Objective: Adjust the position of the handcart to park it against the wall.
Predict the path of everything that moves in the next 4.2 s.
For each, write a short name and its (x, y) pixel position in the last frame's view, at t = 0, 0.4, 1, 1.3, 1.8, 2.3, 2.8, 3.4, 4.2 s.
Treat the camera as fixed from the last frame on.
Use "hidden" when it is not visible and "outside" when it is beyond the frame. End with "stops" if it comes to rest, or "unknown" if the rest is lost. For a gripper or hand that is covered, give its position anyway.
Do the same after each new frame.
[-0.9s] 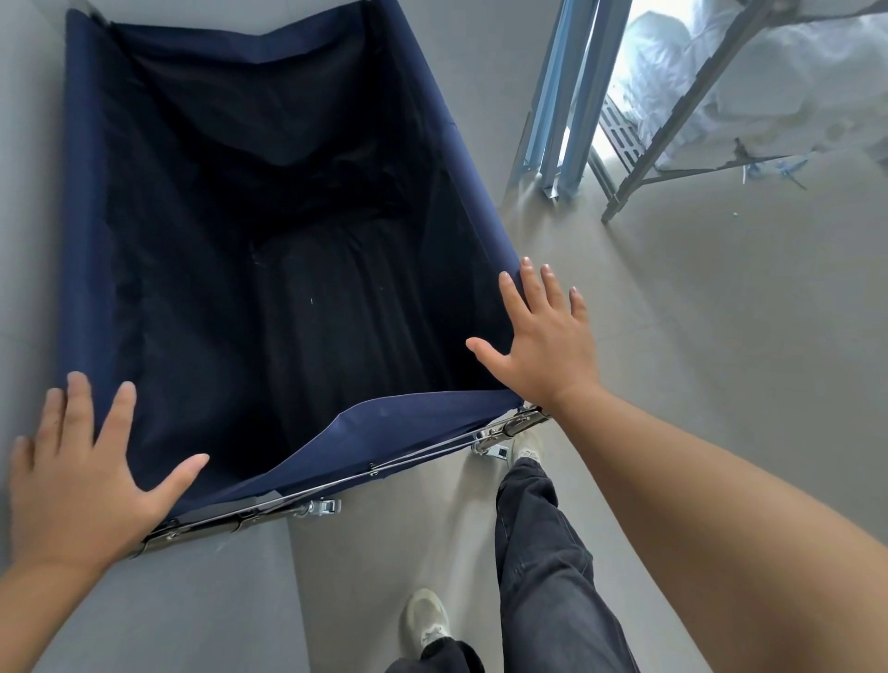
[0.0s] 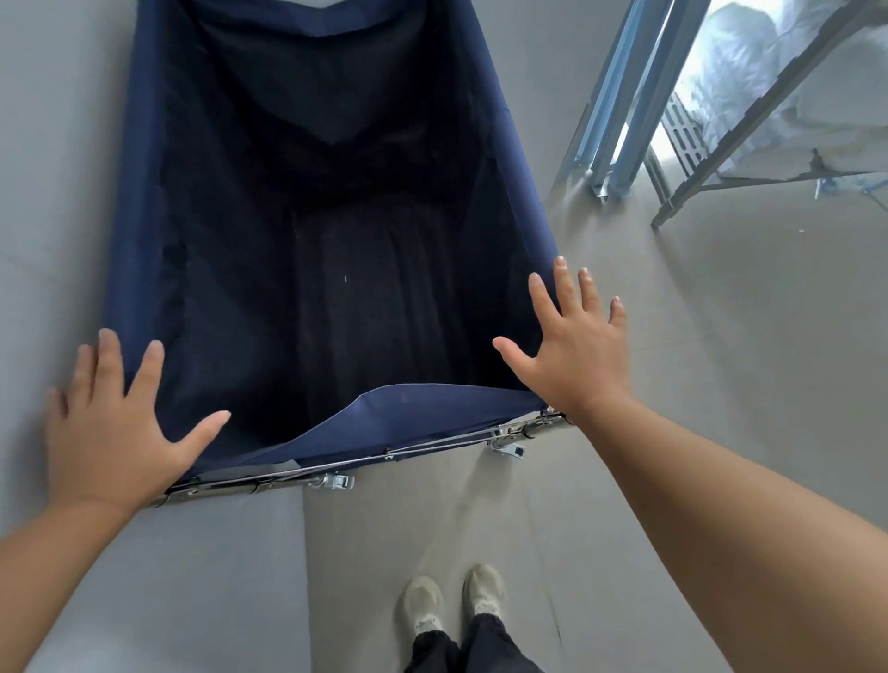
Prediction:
navy blue fabric handcart: (347, 257) (354, 276) (357, 296) (354, 289) (351, 284) (349, 279) (349, 273) (350, 272) (336, 252)

